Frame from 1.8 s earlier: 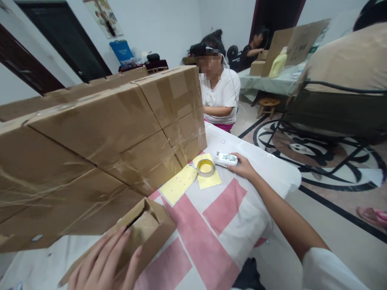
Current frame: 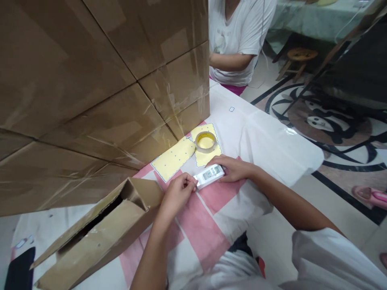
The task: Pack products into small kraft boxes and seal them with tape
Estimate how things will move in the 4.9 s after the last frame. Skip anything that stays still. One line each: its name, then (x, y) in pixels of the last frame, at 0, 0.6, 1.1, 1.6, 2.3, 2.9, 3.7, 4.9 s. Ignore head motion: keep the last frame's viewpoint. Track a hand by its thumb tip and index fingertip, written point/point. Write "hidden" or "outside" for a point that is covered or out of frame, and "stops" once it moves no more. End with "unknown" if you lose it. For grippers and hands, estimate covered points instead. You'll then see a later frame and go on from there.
white tape dispenser: (209, 176) (209, 175) (209, 175) (211, 177) (224, 146) (233, 124) stops
small kraft box: (102, 234) (102, 234) (102, 234) (102, 234) (102, 234) (102, 234) (105, 233) (107, 223)
strip of clear tape: hidden (191, 183) (191, 184) (190, 188) (177, 219) (157, 240) outside (56, 241)
left hand: (196, 180)/(195, 186) (190, 184)/(189, 187) (190, 185)/(188, 187) (190, 186)/(188, 190) (177, 217)/(176, 224) (152, 241)/(156, 240) (49, 282)/(28, 272) (95, 252)/(89, 236)

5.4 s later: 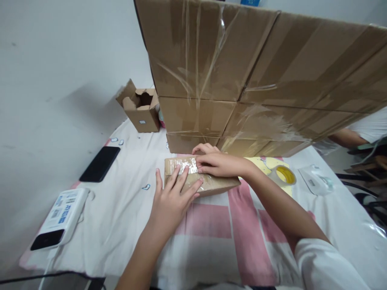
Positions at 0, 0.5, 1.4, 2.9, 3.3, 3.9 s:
small kraft box: (200, 176) (202, 176) (201, 176) (201, 176) (187, 175) (197, 174)
small white label sticker: hidden hidden (116, 140) (244, 195) (235, 175) (232, 176)
left hand: (194, 191)/(201, 181) (195, 191)/(200, 181) (123, 137)/(121, 138) (214, 199)/(225, 192) (175, 168)/(163, 161) (178, 167)/(167, 159)
right hand: (198, 171)/(201, 173) (200, 163)/(205, 156) (240, 162)/(239, 162) (247, 192)/(246, 200) (236, 172)/(237, 181) (230, 172)/(234, 182)

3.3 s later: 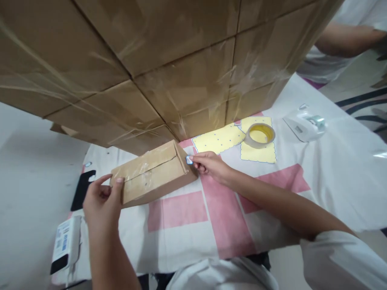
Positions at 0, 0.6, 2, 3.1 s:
small kraft box: (152, 174) (153, 172) (143, 192) (144, 182)
left hand: (122, 177)/(112, 173) (125, 176)/(113, 171) (187, 221)/(161, 218) unknown
right hand: (188, 157)/(196, 165) (184, 159)/(193, 167) (176, 199)/(172, 176) (175, 205)/(173, 175)

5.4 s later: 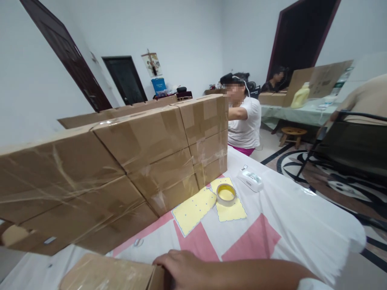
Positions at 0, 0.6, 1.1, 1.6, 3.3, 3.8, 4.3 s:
small kraft box: (115, 275) (171, 256) (223, 237) (332, 247) (229, 165) stops

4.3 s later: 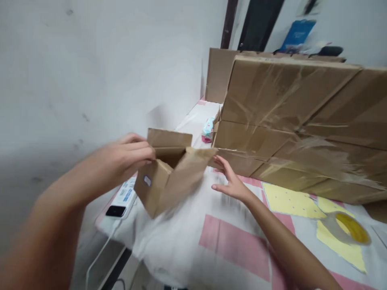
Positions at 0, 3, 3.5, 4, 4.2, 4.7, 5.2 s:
small kraft box: hidden hidden (251, 204) (240, 203) (242, 207) (231, 235) (249, 218)
pink and teal wet wipes pack: (209, 130) (209, 130) (210, 127) (191, 129) (176, 125) (216, 152) (237, 177)

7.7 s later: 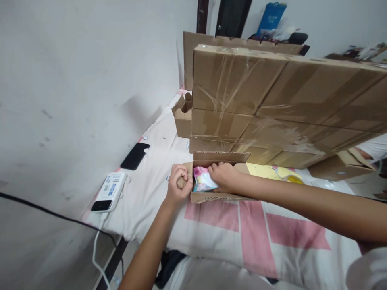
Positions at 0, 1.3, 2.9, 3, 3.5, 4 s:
white tape dispenser: (329, 194) (329, 194) (334, 196) (334, 198) (299, 220) (289, 219)
small kraft box: (216, 179) (221, 184) (222, 184) (233, 186) (230, 186) (230, 186)
pink and teal wet wipes pack: (206, 179) (221, 187) hidden hidden hidden hidden
left hand: (191, 178)/(185, 182) (192, 208)/(198, 172) (228, 199)/(239, 183) (244, 208)/(267, 197) (298, 218)/(294, 213) (287, 215)/(284, 219)
right hand: (214, 189)/(212, 172) (246, 193)/(241, 182) (334, 201)/(344, 196) (337, 208)/(345, 197) (311, 229)/(302, 213) (298, 225)/(291, 213)

